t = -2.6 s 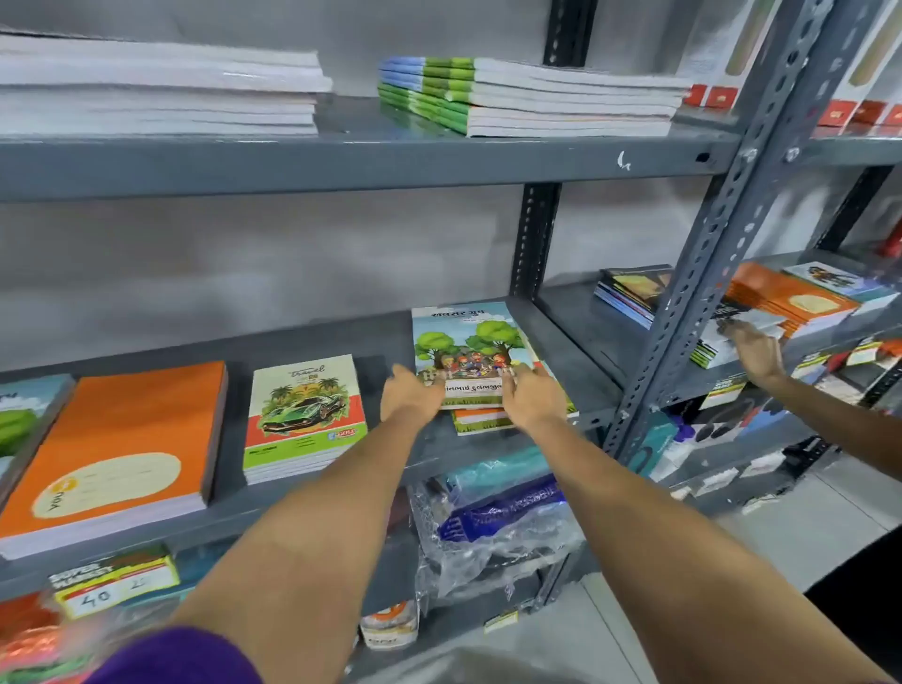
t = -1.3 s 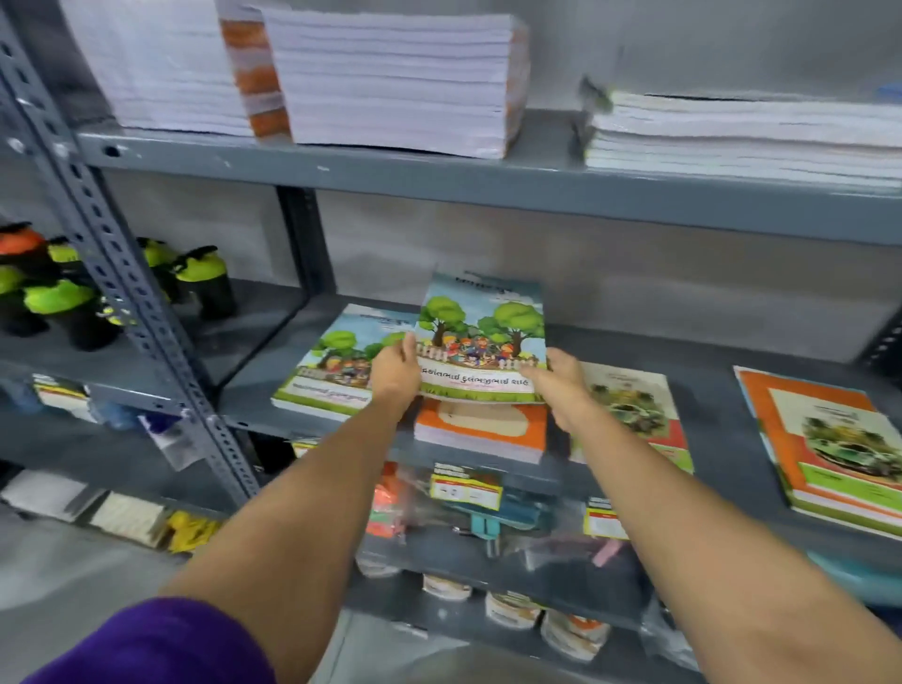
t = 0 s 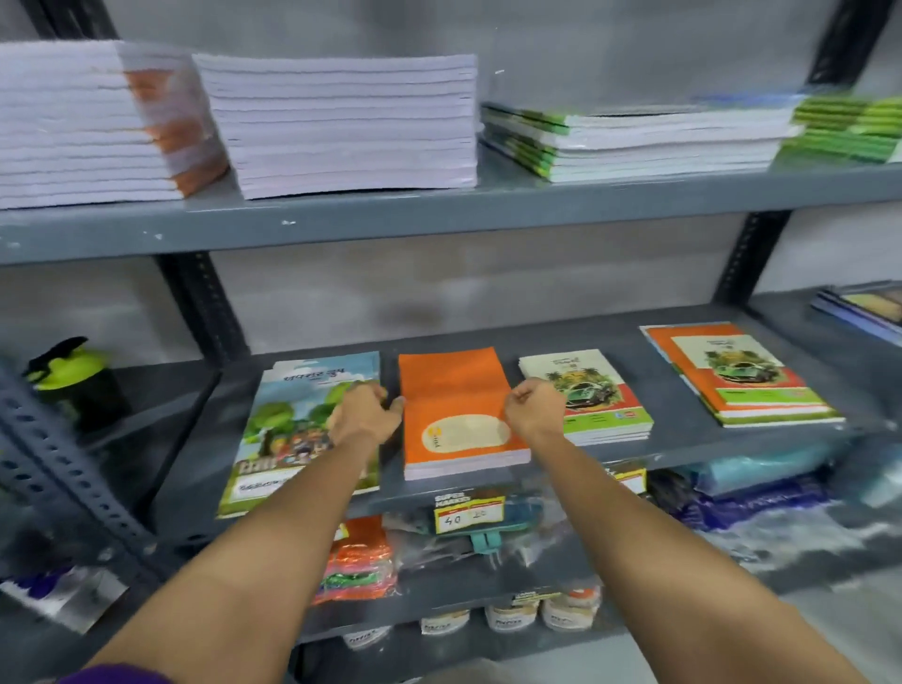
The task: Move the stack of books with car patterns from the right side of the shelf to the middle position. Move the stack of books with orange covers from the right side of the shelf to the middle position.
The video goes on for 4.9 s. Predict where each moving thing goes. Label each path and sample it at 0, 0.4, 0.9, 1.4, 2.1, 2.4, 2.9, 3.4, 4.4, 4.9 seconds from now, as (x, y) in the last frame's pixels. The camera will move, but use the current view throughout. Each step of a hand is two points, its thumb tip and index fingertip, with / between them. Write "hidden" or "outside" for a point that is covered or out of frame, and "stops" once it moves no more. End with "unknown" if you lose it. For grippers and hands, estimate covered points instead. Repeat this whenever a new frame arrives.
car-pattern books: (741, 367) (741, 367) (750, 362) (739, 368) (627, 381) (614, 395) stops
orange-cover books: (719, 367) (719, 367) (719, 367) (719, 367) (719, 367) (719, 367) (719, 367) (751, 367) (703, 371) (528, 404)
left hand: (402, 399)/(390, 404) (562, 374)/(551, 379) (721, 378)/(701, 390) (694, 375)/(687, 389) (576, 398)/(580, 406) (575, 406)/(564, 417) (651, 391)/(637, 394) (717, 390)/(692, 400) (650, 368)/(644, 388) (467, 414)/(458, 423)
right hand: (515, 398)/(511, 406) (677, 391)/(672, 400) (775, 395)/(794, 390) (779, 376)/(788, 397) (658, 389)/(669, 408) (641, 401)/(658, 414) (765, 397)/(774, 405) (783, 392)/(817, 415) (753, 390)/(757, 394) (570, 426)/(585, 397)

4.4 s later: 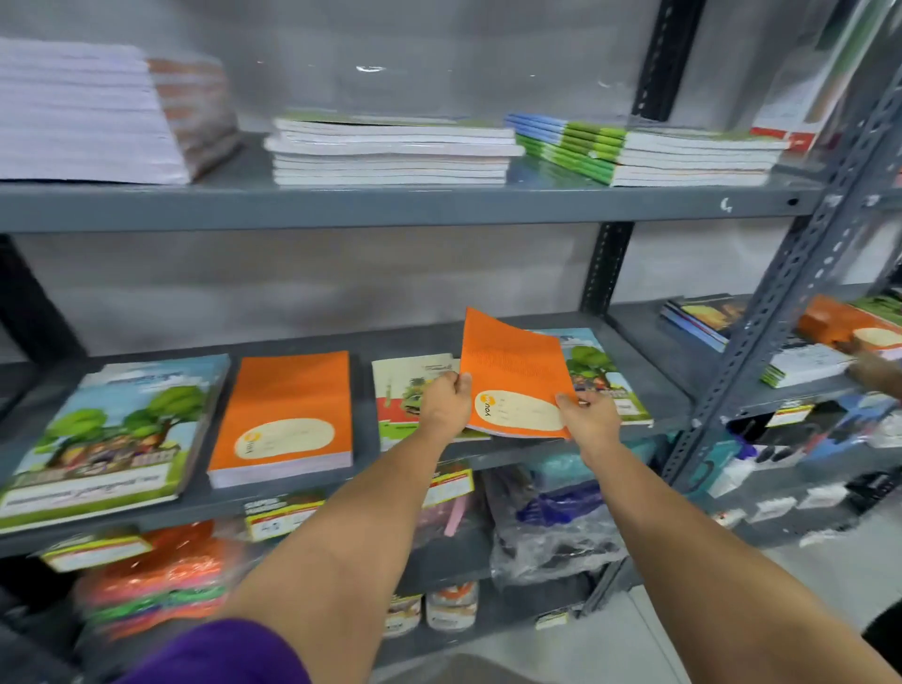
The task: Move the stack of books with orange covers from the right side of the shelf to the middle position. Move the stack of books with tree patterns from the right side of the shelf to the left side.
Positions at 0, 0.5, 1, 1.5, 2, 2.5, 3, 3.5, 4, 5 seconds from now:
orange-cover books: (516, 375) (336, 408) (280, 434) stops
tree-pattern books: (595, 371) (595, 371) (595, 371) (595, 371) (595, 371) (568, 373) (557, 358) (461, 344) (246, 373) (110, 432)
left hand: (464, 373)/(464, 392) (263, 420)/(262, 430) (220, 456)/(212, 469) (289, 427)/(283, 419) (469, 391)/(461, 388) (557, 392)/(533, 400) (521, 362)/(520, 366) (415, 358)/(398, 359) (189, 395)/(163, 396) (36, 432)/(18, 460)
right hand: (557, 392)/(563, 396) (366, 431)/(386, 401) (324, 450)/(337, 441) (402, 431)/(400, 433) (556, 403)/(560, 413) (608, 409)/(640, 413) (622, 374)/(620, 390) (520, 345)/(515, 364) (302, 369)/(308, 394) (139, 439)/(182, 455)

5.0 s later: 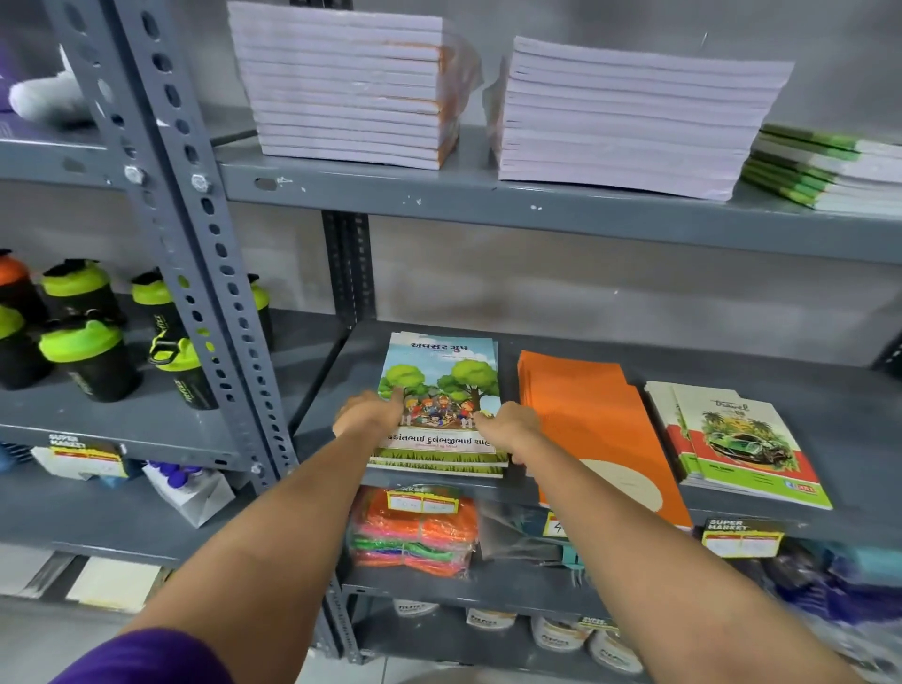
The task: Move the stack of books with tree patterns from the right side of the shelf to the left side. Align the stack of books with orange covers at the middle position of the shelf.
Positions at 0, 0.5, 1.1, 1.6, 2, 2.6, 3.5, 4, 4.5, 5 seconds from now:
orange-cover books: (603, 439) (603, 439) (603, 439) (603, 439) (603, 439) (603, 439) (595, 441) (589, 428) (588, 418) (584, 411)
left hand: (397, 385)/(369, 402) (402, 474)/(388, 380) (388, 466)/(392, 383) (380, 464)/(386, 384) (379, 464)/(379, 399) (375, 467)/(377, 436) (537, 463)/(522, 419) (532, 412)/(527, 410) (573, 488)/(539, 393) (567, 476)/(543, 396)
right hand: (475, 412)/(496, 434) (450, 488)/(489, 444) (452, 475)/(483, 443) (447, 474)/(484, 441) (454, 471)/(490, 445) (458, 469)/(492, 445) (593, 446)/(603, 430) (584, 435)/(596, 405) (612, 497)/(608, 411) (602, 481)/(599, 413)

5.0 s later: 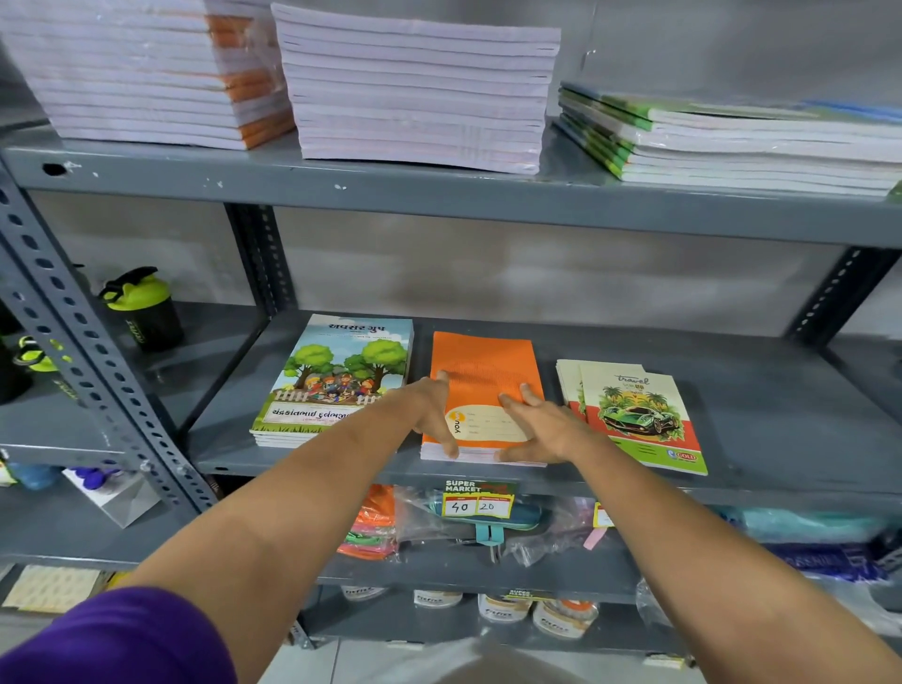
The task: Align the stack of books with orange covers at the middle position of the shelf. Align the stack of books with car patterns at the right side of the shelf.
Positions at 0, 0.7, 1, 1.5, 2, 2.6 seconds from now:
car-pattern books: (640, 419) (640, 419) (640, 419) (638, 415) (620, 407) (614, 405)
left hand: (458, 457)/(446, 379) (441, 468)/(441, 381) (462, 464)/(430, 370) (595, 466)/(558, 392) (611, 464)/(566, 387) (609, 463)/(565, 404)
right hand: (494, 460)/(501, 393) (512, 472)/(501, 393) (512, 471)/(511, 390) (646, 423)/(666, 411) (633, 431)/(645, 397) (652, 473)/(643, 394)

